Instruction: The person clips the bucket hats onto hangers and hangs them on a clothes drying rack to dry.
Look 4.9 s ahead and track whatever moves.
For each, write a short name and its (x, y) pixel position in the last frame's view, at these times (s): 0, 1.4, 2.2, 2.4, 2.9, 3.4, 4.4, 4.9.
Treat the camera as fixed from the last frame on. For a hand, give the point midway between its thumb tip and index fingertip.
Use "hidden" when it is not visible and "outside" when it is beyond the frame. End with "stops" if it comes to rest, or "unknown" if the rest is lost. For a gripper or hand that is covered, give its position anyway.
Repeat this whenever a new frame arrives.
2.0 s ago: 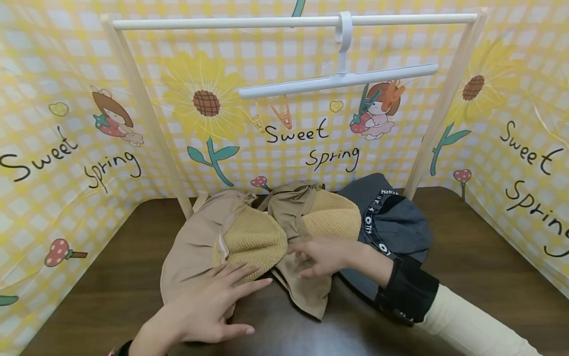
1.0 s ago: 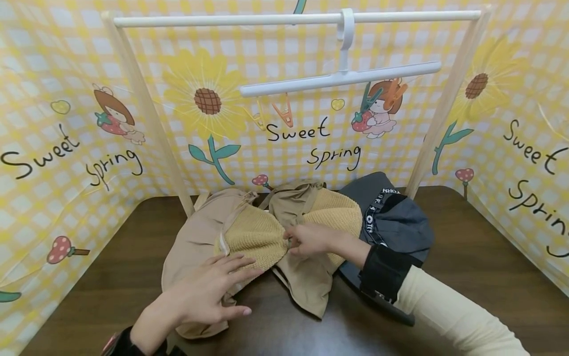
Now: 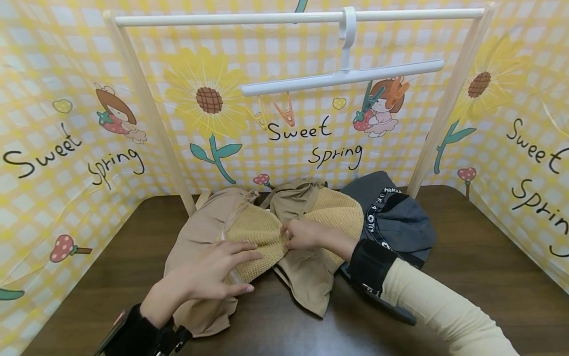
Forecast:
left hand: (250, 270) (251, 260) (250, 260) (249, 259) (249, 254) (250, 241) (257, 214) (259, 207)
right hand: (274, 238) (278, 235) (271, 236) (272, 236) (272, 229) (269, 224) (266, 213) (264, 206)

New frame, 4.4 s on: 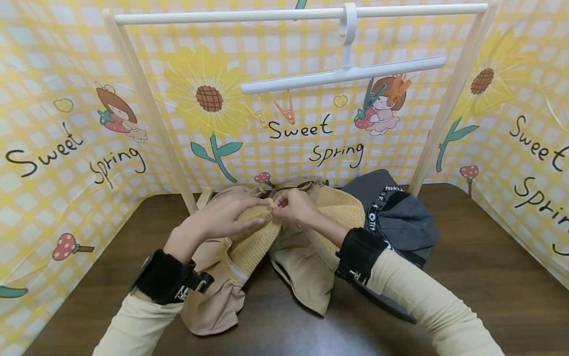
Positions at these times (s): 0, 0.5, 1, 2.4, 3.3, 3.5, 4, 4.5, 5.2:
straw bucket hat with pinkish-beige brim: (234, 249) (236, 248) (240, 246) (247, 240) (253, 233) (255, 231) (256, 229) (259, 225) (263, 221)
left hand: (258, 212) (260, 206) (260, 199) (251, 186) (250, 172) (249, 170) (246, 164) (245, 156) (247, 143)
right hand: (266, 212) (264, 205) (265, 199) (261, 183) (259, 173) (259, 172) (260, 169) (259, 165) (259, 161)

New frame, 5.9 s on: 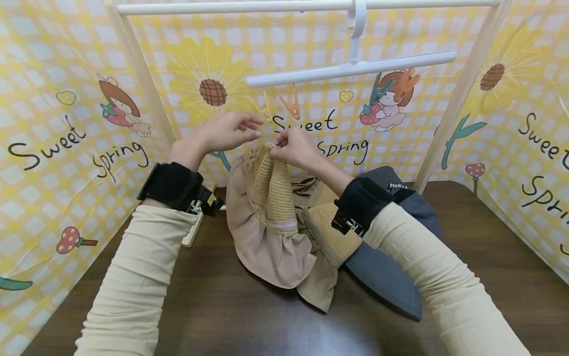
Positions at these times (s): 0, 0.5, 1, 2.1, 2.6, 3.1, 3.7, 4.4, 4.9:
straw bucket hat with pinkish-beige brim: (270, 214) (273, 210) (275, 210) (276, 208) (278, 207) (279, 204) (282, 201) (285, 196) (286, 195)
left hand: (253, 129) (252, 125) (249, 117) (253, 95) (251, 101) (247, 98) (248, 97) (250, 98) (250, 101)
right hand: (264, 153) (264, 149) (264, 148) (264, 146) (264, 145) (266, 142) (266, 137) (266, 132) (267, 131)

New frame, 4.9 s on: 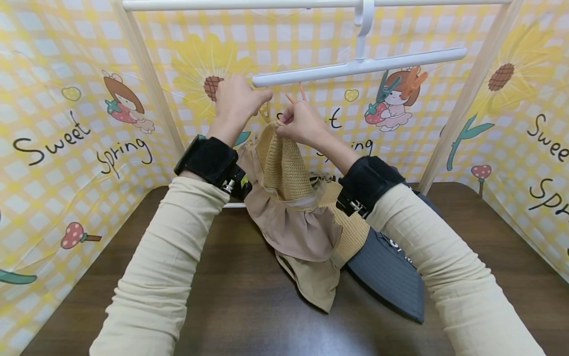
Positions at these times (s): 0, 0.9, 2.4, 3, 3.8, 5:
white hanger with clips: (360, 67) (359, 67) (352, 66) (351, 65) (346, 66) (346, 66)
right hand: (271, 130) (271, 132) (272, 137) (268, 137) (262, 139) (259, 134)

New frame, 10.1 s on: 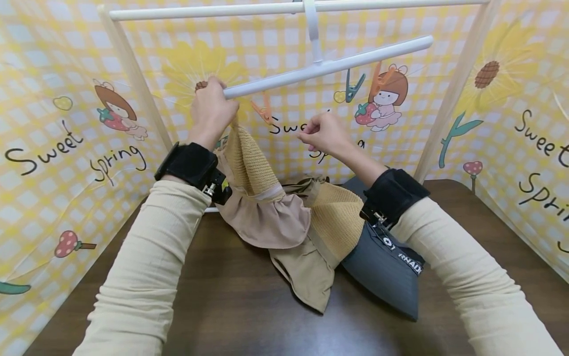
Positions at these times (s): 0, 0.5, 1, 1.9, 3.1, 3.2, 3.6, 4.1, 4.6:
left hand: (220, 95) (217, 98) (218, 103) (221, 108) (246, 107) (252, 109) (264, 116) (277, 115) (292, 114)
right hand: (292, 139) (300, 145) (309, 150) (323, 159) (331, 169) (331, 169) (333, 171) (336, 175) (340, 178)

